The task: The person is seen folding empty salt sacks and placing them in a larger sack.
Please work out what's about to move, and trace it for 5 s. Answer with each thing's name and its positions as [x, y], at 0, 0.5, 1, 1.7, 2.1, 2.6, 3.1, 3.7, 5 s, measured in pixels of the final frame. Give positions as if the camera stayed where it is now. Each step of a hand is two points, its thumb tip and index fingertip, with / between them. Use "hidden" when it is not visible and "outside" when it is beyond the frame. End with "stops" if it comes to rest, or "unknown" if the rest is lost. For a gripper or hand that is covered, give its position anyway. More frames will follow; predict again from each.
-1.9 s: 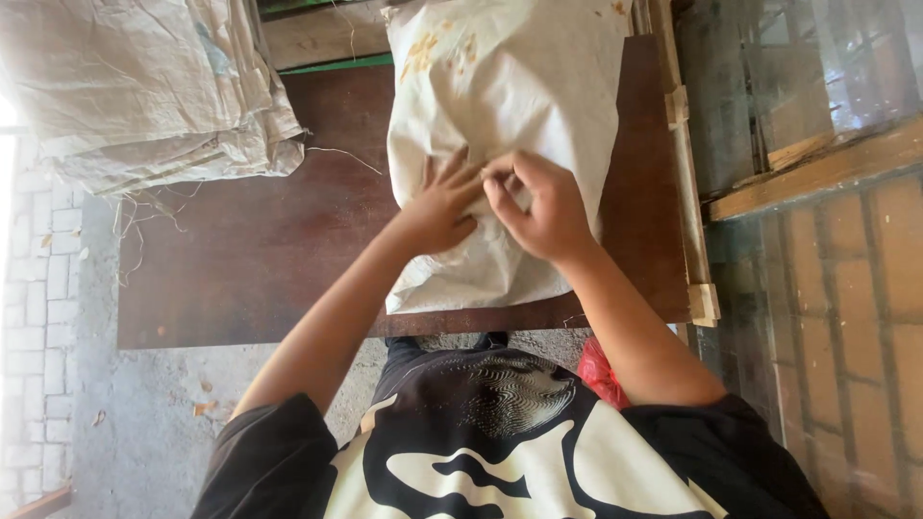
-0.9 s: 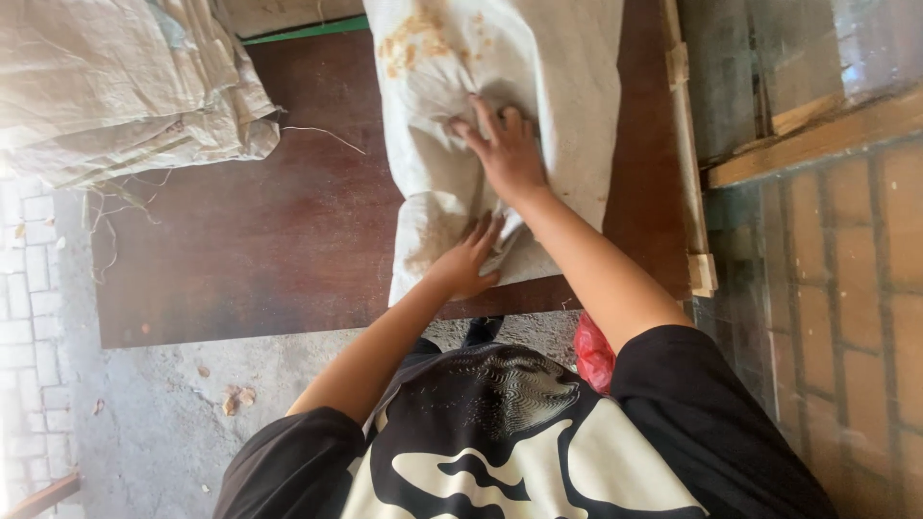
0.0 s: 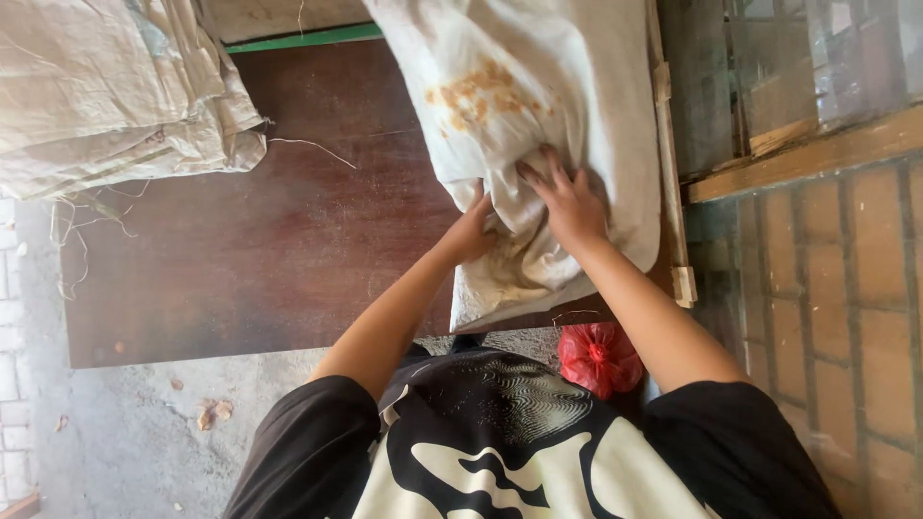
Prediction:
large white sack with rust stains: [537, 133] [533, 118] [540, 78] stops
empty white salt sack with blue print: [101, 61] [101, 61] [101, 61] [101, 61] [88, 44] [103, 45] [153, 123] [156, 139] [286, 170]
left hand: [493, 234]/[499, 181] [467, 255]/[481, 207] [347, 253]/[357, 226] [78, 127]/[64, 97] [75, 115]/[52, 95] [62, 125]/[35, 89] [151, 266]/[155, 220] [279, 264]/[242, 199] [166, 292]/[169, 285]
right hand: [555, 195]/[517, 167] [542, 210]/[518, 161] [430, 239]/[428, 191] [384, 285]/[381, 236] [383, 279]/[382, 238] [378, 274]/[384, 238] [317, 179]/[317, 183] [266, 235]/[272, 221] [496, 202]/[513, 193]

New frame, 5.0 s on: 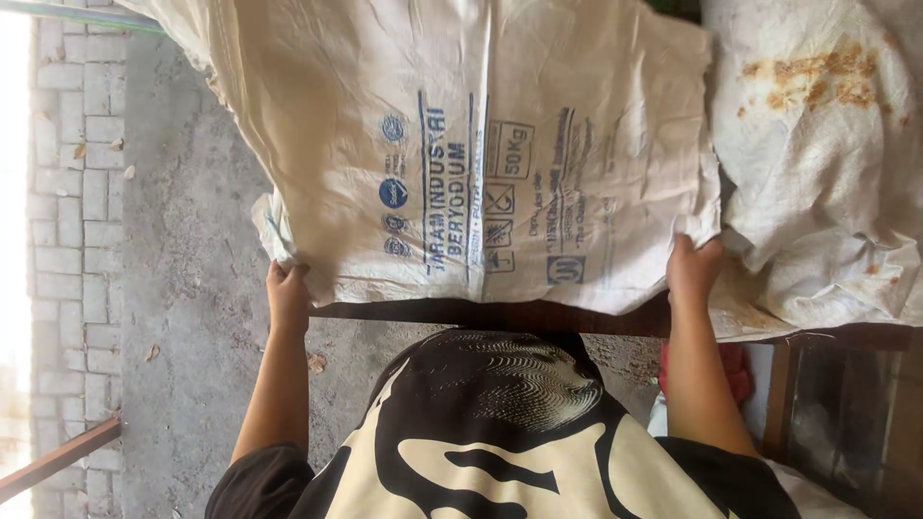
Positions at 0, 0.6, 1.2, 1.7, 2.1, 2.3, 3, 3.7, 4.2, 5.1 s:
empty white salt sack with blue print: [469, 159] [449, 164] [450, 163] [444, 168] [440, 171] [443, 173] [447, 177] [445, 176] [439, 172] [408, 169]
left hand: [299, 262]/[297, 253] [435, 246]/[447, 211] [452, 249]/[440, 207] [347, 245]/[322, 209] [337, 248]/[306, 211] [378, 251]/[362, 218] [476, 321]/[478, 283] [466, 312]/[476, 279] [460, 308]/[471, 289] [544, 278]/[560, 217]
right hand: [679, 232]/[692, 225] [514, 254]/[512, 221] [525, 267]/[527, 223] [546, 269]/[555, 229] [548, 272]/[555, 231] [549, 273]/[557, 233] [539, 310]/[544, 274] [642, 286]/[628, 264] [696, 242]/[663, 246] [587, 255]/[580, 218]

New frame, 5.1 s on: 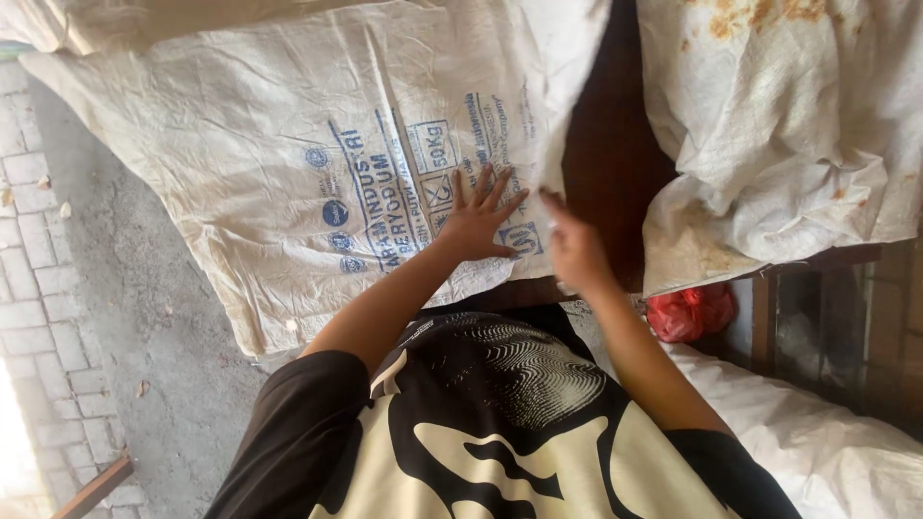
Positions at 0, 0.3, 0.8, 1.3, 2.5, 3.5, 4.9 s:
empty white salt sack with blue print: [353, 166] [343, 167] [342, 168] [422, 158] [427, 152] [440, 147] [446, 153]
left hand: [517, 257]/[526, 190] [468, 177]/[463, 145] [487, 202]/[491, 157] [513, 204]/[524, 159] [476, 46]/[460, 8] [483, 210]/[495, 175] [511, 207]/[516, 200]
right hand: [556, 228]/[543, 190] [496, 246]/[485, 207] [512, 207]/[525, 180] [603, 191]/[618, 174] [466, 289]/[454, 245] [494, 285]/[485, 245] [519, 194]/[539, 155]

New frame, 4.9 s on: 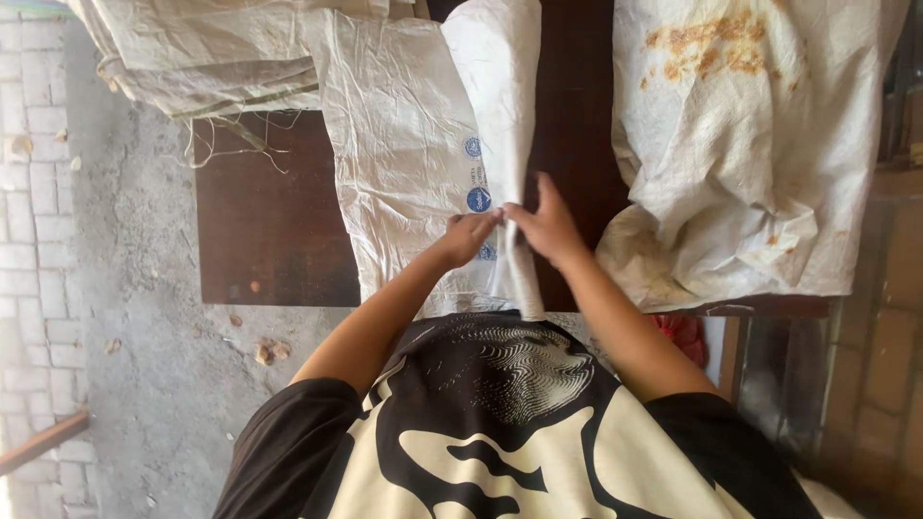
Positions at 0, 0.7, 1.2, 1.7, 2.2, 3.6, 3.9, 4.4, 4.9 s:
empty white salt sack with blue print: [440, 159] [411, 162] [439, 149] [442, 174] [449, 179] [458, 192] stops
left hand: [496, 219]/[502, 214] [425, 235]/[406, 207] [396, 203]/[392, 171] [394, 223]/[359, 188] [390, 233]/[359, 201] [383, 207]/[373, 190] [371, 174]/[378, 148] [434, 195]/[452, 148] [466, 239]/[476, 182]
right hand: [504, 206]/[528, 172] [467, 172]/[473, 143] [494, 222]/[492, 229] [549, 179]/[593, 122] [561, 185]/[574, 190] [560, 193]/[566, 186] [550, 155]/[566, 132] [545, 152]/[560, 131] [511, 238]/[492, 172]

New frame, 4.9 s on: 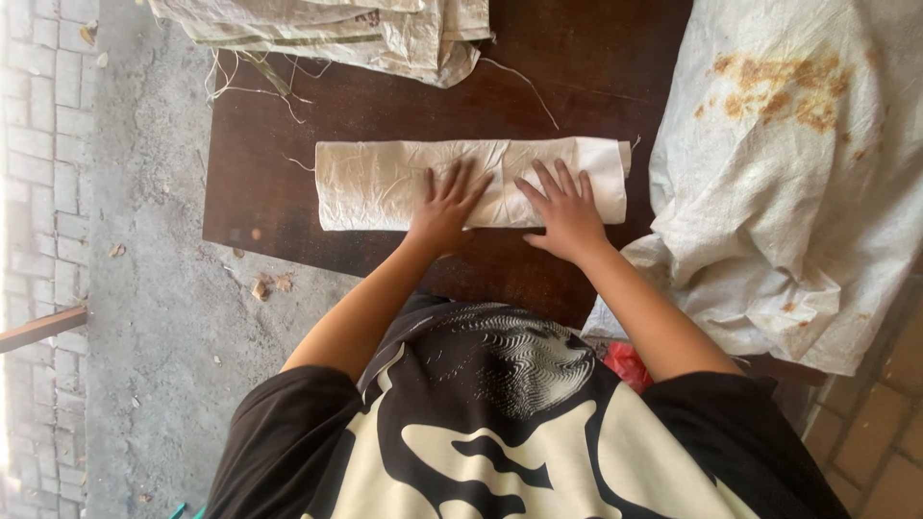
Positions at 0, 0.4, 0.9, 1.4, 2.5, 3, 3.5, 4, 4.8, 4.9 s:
empty white salt sack with blue print: [472, 183] [472, 196] [458, 172] [433, 178] [445, 167] [449, 170] [451, 178] [451, 166] [477, 176] [481, 175]
left hand: [477, 236]/[496, 180] [465, 243]/[460, 182] [480, 246]/[476, 199] [453, 222]/[461, 197] [446, 222]/[429, 220] [453, 244]/[408, 204] [442, 264]/[446, 210] [422, 209]/[426, 199] [452, 205]/[427, 172] [455, 190]/[429, 165]
right hand: [525, 243]/[517, 173] [545, 241]/[541, 186] [528, 240]/[539, 198] [601, 173]/[592, 153] [459, 195]/[473, 148] [448, 218]/[422, 195] [433, 177]/[438, 163] [509, 181]/[475, 157] [503, 181]/[514, 184] [505, 175]/[525, 173]

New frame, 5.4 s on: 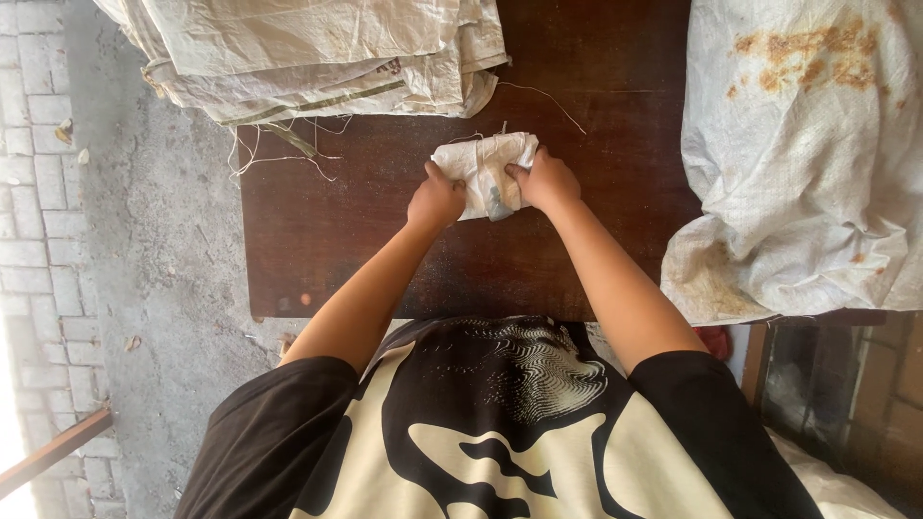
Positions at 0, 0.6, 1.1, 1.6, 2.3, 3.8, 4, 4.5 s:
large white sack with rust stains: [810, 115] [810, 115] [810, 115] [810, 115] [810, 115] [736, 136] [743, 133] [708, 125]
empty white salt sack with blue print: [485, 173] [489, 164] [488, 198] [532, 223] [692, 280] hidden hidden hidden
left hand: [459, 181]/[428, 165] [464, 170]/[429, 152] [461, 197]/[430, 201] [504, 238]/[500, 198] [666, 277]/[693, 237] [779, 262]/[839, 216] [767, 224]/[815, 170] [790, 233]/[877, 150]
right hand: [505, 165]/[539, 163] [510, 159]/[538, 157] [509, 200]/[521, 210] [546, 251]/[602, 205] [688, 311]/[707, 294] [821, 206]/[819, 200] [840, 218]/[849, 205] [724, 149]/[724, 131]

